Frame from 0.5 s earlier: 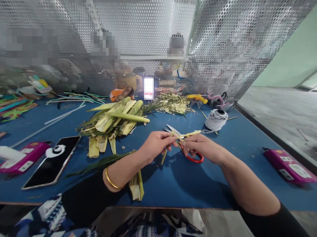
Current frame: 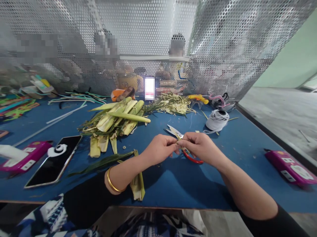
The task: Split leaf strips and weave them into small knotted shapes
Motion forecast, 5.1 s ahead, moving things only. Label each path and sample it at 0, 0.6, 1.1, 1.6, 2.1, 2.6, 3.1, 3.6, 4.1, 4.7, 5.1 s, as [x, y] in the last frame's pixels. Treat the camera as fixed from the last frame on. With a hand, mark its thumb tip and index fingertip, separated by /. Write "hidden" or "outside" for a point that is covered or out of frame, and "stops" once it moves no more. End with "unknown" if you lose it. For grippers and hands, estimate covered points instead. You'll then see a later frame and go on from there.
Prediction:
knotted pale green leaf strips: [179, 141] [183, 150] [184, 152] [179, 139] [170, 132] [170, 132] [170, 133] [170, 133] [175, 138] [176, 150] [182, 152]
left hand: [179, 146]/[180, 155] [182, 157]/[182, 165] [185, 159]/[187, 165] [182, 144]/[181, 150] [176, 136]/[176, 139] [178, 136]/[178, 137] [173, 135]/[175, 135] [172, 131]/[175, 134] [178, 136]/[179, 141] [189, 158]/[187, 161] [191, 156]/[184, 164]
right hand: [178, 141]/[185, 150] [177, 133]/[183, 138] [190, 122]/[191, 128] [184, 139]/[185, 144] [176, 148]/[168, 148] [173, 151]/[171, 156] [170, 161]/[167, 166] [178, 137]/[178, 140] [179, 132]/[177, 139] [171, 145]/[171, 143] [175, 138]/[181, 141]

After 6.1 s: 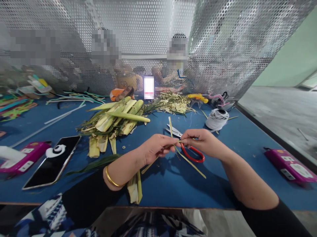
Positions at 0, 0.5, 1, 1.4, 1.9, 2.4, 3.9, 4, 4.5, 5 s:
knotted pale green leaf strips: [176, 144] [176, 144] [175, 141] [173, 138] [171, 131] [171, 133] [176, 140] [177, 143] [174, 136] [174, 136]
left hand: [181, 140]/[180, 148] [180, 143]/[180, 149] [177, 137]/[181, 146] [180, 140]/[182, 141] [177, 134]/[177, 132] [176, 135]/[176, 132] [181, 137]/[177, 144] [183, 144]/[179, 148] [176, 132]/[180, 140] [176, 140]/[180, 139]
right hand: [182, 141]/[182, 145] [183, 134]/[182, 140] [183, 133]/[180, 138] [185, 130]/[182, 131] [176, 146]/[169, 146] [175, 150]/[172, 155] [180, 131]/[178, 137] [178, 134]/[180, 139] [183, 128]/[179, 135] [183, 131]/[181, 134]

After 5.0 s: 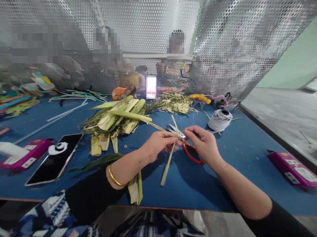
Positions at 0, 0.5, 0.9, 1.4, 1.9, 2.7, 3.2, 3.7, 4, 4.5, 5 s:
knotted pale green leaf strips: [177, 136] [181, 149] [181, 151] [174, 141] [166, 133] [175, 136] [167, 131] [179, 140] [180, 143] [181, 138] [176, 134]
left hand: [179, 140]/[182, 140] [187, 154]/[185, 161] [187, 157]/[186, 163] [175, 137]/[180, 145] [166, 129]/[172, 130] [174, 129]/[181, 135] [164, 122]/[170, 128] [180, 138]/[182, 148] [184, 140]/[183, 151] [187, 146]/[184, 145] [176, 132]/[176, 135]
right hand: [186, 131]/[183, 135] [177, 140]/[180, 143] [177, 138]/[179, 141] [188, 136]/[187, 140] [173, 146]/[173, 148] [178, 133]/[182, 140] [179, 143]/[172, 135] [184, 135]/[181, 138] [182, 135]/[184, 141] [183, 133]/[186, 141] [184, 142]/[176, 141]

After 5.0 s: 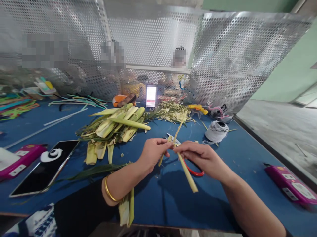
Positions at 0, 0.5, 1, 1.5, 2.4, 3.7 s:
knotted pale green leaf strips: [174, 145] [179, 147] [177, 148] [183, 160] [177, 152] [170, 144]
left hand: [174, 143]/[174, 146] [177, 148]/[177, 150] [177, 150]/[178, 150] [180, 165]/[182, 169] [179, 153]/[179, 159] [177, 145]/[174, 146]
right hand: [182, 153]/[174, 151] [187, 142]/[187, 153] [180, 151]/[187, 161] [176, 149]/[181, 156] [182, 145]/[179, 143] [167, 173]/[165, 175]

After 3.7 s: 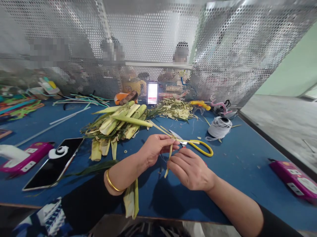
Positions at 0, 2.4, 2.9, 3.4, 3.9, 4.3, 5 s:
knotted pale green leaf strips: [172, 140] [173, 144] [174, 145] [173, 142] [171, 139] [175, 144] [178, 152]

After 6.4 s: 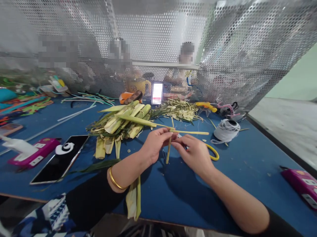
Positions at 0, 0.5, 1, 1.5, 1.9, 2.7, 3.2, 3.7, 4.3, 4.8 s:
knotted pale green leaf strips: [172, 131] [174, 134] [173, 131] [173, 133] [178, 138] [180, 141] [177, 141] [180, 142] [179, 148] [180, 147]
left hand: [175, 135]/[175, 133] [177, 137]/[177, 134] [174, 134]/[174, 131] [175, 132]/[173, 133] [174, 131]/[178, 138] [181, 139]/[181, 145] [177, 138]/[176, 143] [181, 142]/[179, 146] [183, 150]/[182, 155] [183, 147]/[181, 152]
right hand: [176, 141]/[176, 146] [172, 147]/[176, 155] [181, 138]/[181, 139] [181, 142]/[183, 150] [181, 133]/[179, 138] [181, 132]/[182, 140] [180, 145]/[184, 150] [180, 137]/[178, 139] [177, 140]/[177, 144] [181, 136]/[179, 142]

